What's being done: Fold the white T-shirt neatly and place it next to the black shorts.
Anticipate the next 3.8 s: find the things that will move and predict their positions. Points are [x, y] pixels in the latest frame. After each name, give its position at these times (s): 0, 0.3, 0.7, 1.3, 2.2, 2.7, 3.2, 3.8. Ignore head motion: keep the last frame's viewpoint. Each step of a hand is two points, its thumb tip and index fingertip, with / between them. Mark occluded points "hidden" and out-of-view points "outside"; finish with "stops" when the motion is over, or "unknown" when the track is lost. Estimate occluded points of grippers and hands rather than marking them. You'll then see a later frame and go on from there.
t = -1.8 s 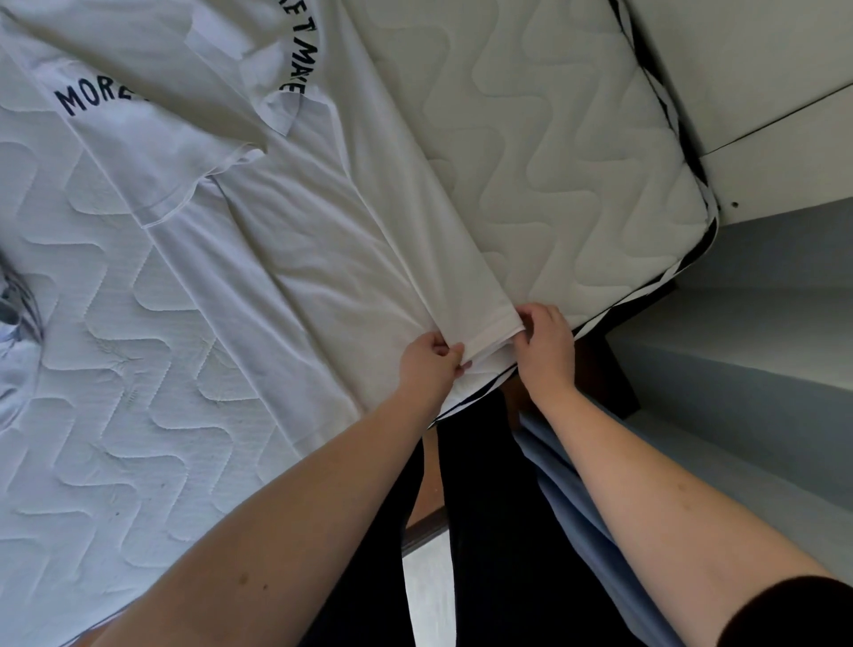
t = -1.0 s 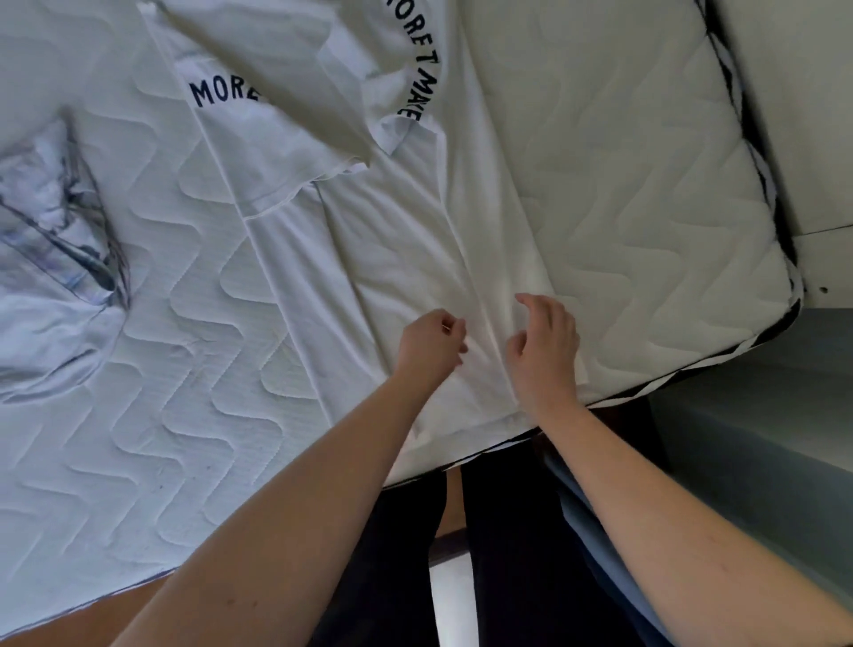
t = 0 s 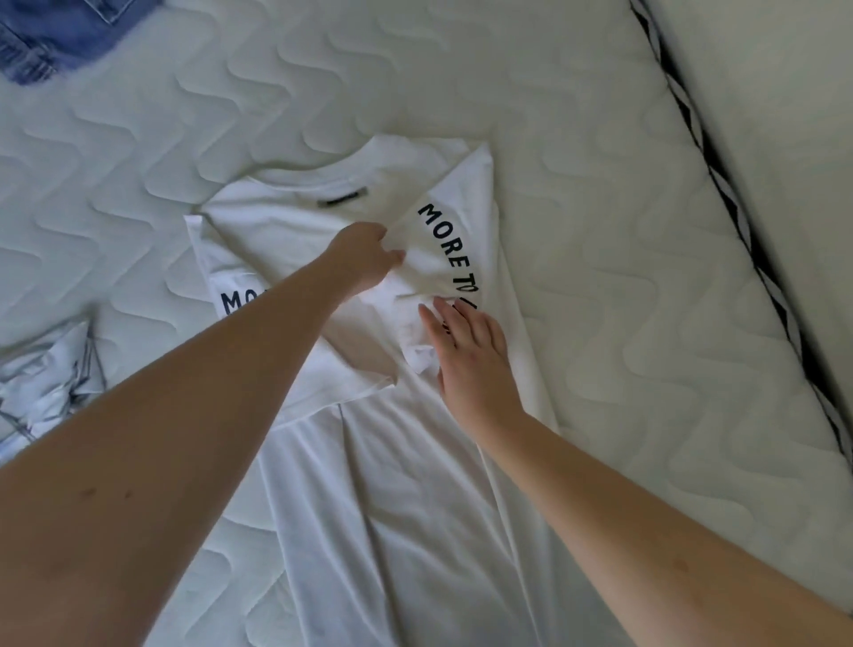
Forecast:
white T-shirt with black lettering: [393, 407] [388, 392] [390, 379] [397, 373] [393, 371] [392, 365] stops
left hand: [400, 249]/[392, 252] [351, 283]/[343, 271] [462, 170]/[441, 164] [479, 161]/[457, 138] [187, 202]/[190, 188] [243, 174]/[242, 178] [241, 176]/[233, 181] [222, 210]/[212, 209]
right hand: [448, 361]/[429, 307] [452, 369]/[450, 303] [475, 371]/[476, 309] [476, 371]/[489, 324] [449, 188]/[452, 156] [455, 153]/[466, 152] [468, 136]/[474, 143] [411, 153]/[416, 136]

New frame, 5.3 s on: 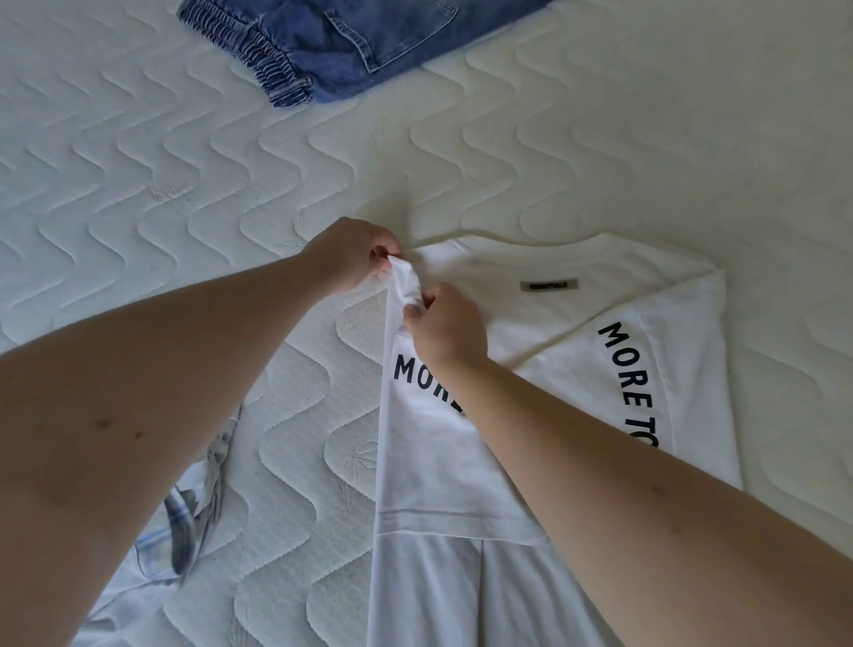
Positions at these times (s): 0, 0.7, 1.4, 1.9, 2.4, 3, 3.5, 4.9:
white T-shirt with black lettering: [560, 434] [570, 478] [575, 541] [567, 553] [556, 552] [553, 559] [582, 568] [587, 588]
left hand: [384, 259]/[394, 255] [410, 325]/[395, 342] [411, 440]/[393, 413] [394, 445]/[384, 389] [518, 387]/[494, 369] [548, 399]/[522, 395] [632, 463]/[667, 425] [621, 537]/[606, 500]
right hand: [415, 302]/[420, 310] [454, 391]/[455, 362] [462, 530]/[456, 469] [544, 532]/[505, 484] [616, 555]/[608, 496] [607, 567]/[581, 510] [655, 540]/[618, 495] [719, 537]/[732, 556]

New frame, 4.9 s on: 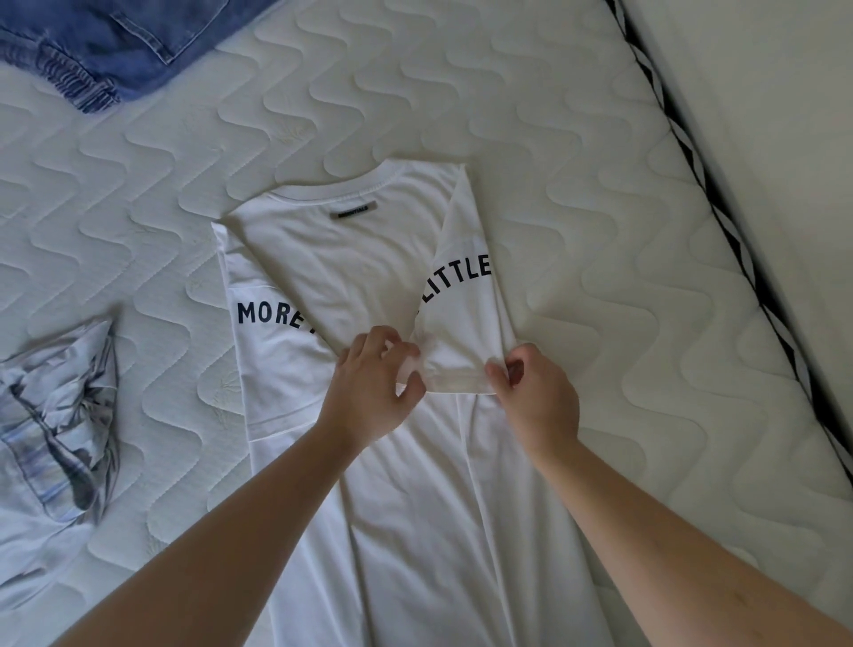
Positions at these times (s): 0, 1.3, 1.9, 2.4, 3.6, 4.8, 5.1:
white T-shirt with black lettering: [407, 420] [401, 372] [397, 401] [411, 425] [413, 446] [394, 440] [397, 443]
left hand: [414, 374]/[413, 357] [473, 171]/[462, 180] [453, 290]/[437, 292] [457, 367]/[453, 329] [461, 399]/[445, 433] [493, 547]/[490, 563] [525, 643]/outside
right hand: [497, 358]/[511, 370] [494, 359]/[503, 354] [498, 354]/[504, 346] [491, 363]/[506, 352] [492, 358]/[509, 369] [498, 482]/[486, 439] [531, 601]/[546, 528]

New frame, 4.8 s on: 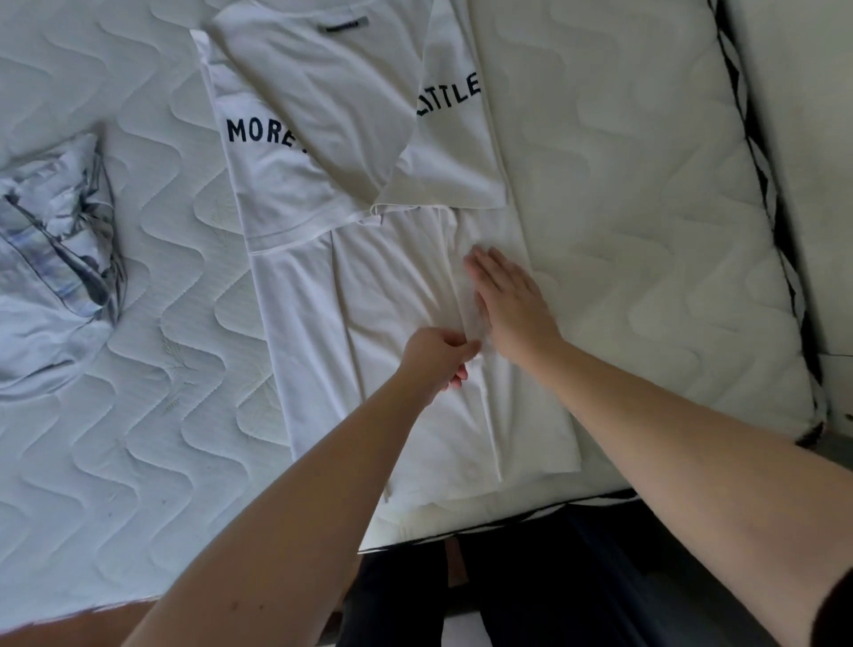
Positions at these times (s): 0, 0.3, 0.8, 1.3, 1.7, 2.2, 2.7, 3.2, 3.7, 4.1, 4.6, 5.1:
white T-shirt with black lettering: [386, 253] [390, 256] [389, 270] [392, 275] [386, 273] [386, 260] [379, 281] [386, 413] [355, 398] [348, 290] [373, 249] [379, 249]
left hand: [474, 346]/[471, 359] [496, 417]/[496, 427] [459, 459]/[454, 471] [322, 496]/[315, 501] [306, 518]/[290, 516] [293, 532]/[314, 489] [261, 555]/[292, 509] outside/[326, 624] [241, 541]/[264, 514] [192, 307]/[220, 291] [229, 171]/[246, 147] [233, 150]/[241, 141]
right hand: [481, 293]/[472, 257] [504, 390]/[521, 332] [538, 451]/[558, 436] [559, 443]/[555, 442] [576, 465]/[582, 455] [563, 471]/[550, 448] [586, 488]/[556, 461] [617, 645]/[594, 621] [588, 487]/[557, 449] [554, 260]/[527, 243] [490, 119]/[469, 110] [472, 94]/[469, 90]

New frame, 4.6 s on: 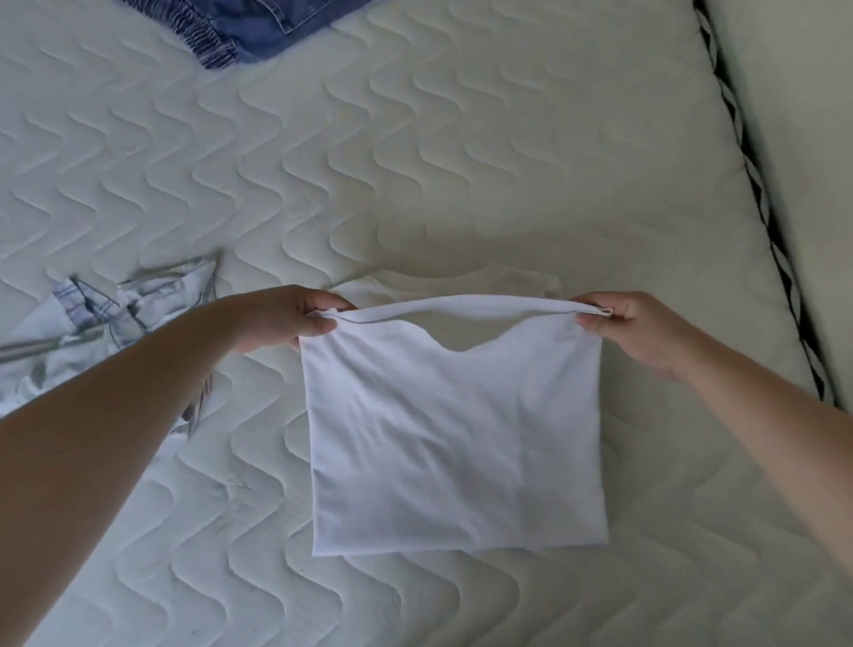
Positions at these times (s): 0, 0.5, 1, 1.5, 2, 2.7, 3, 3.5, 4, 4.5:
white T-shirt with black lettering: [456, 420] [449, 398] [452, 401] [451, 401] [416, 243] [430, 408] [433, 420] [432, 414] stops
left hand: [335, 327]/[356, 314] [331, 292]/[338, 283] [363, 300]/[350, 275] [342, 312]/[337, 298] [207, 185]/[221, 169] [308, 546]/[343, 503] [330, 582]/[352, 523] [321, 504]/[306, 501] [325, 518]/[325, 520] [330, 515]/[310, 509]
right hand: [576, 319]/[559, 312] [550, 273]/[546, 266] [524, 302]/[531, 265] [537, 295]/[545, 280] [616, 158]/[616, 128] [564, 520]/[550, 506] [583, 566]/[553, 519] [565, 487]/[576, 479] [570, 486]/[570, 490] [560, 475]/[592, 466]

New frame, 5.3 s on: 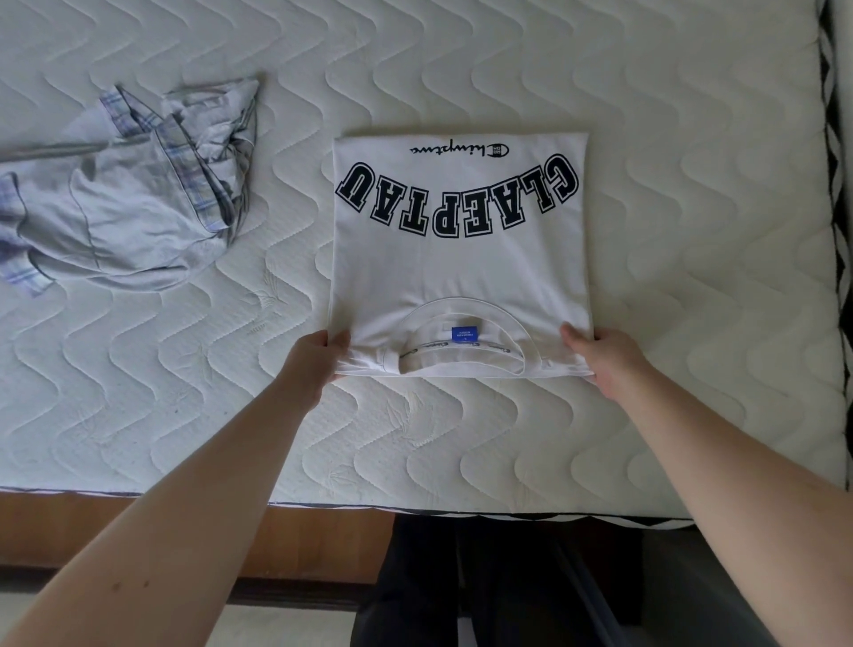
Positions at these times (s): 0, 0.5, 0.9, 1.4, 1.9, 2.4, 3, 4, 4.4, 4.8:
white T-shirt with black lettering: [460, 256] [459, 267] [453, 292] [363, 446] outside hidden hidden hidden hidden outside
left hand: [347, 336]/[353, 338] [358, 334]/[357, 333] [309, 322]/[317, 312] outside/[8, 392] unknown
right hand: [557, 326]/[558, 334] [567, 333]/[559, 339] [613, 315]/[591, 329] [744, 372]/[672, 341] outside/[815, 439] unknown

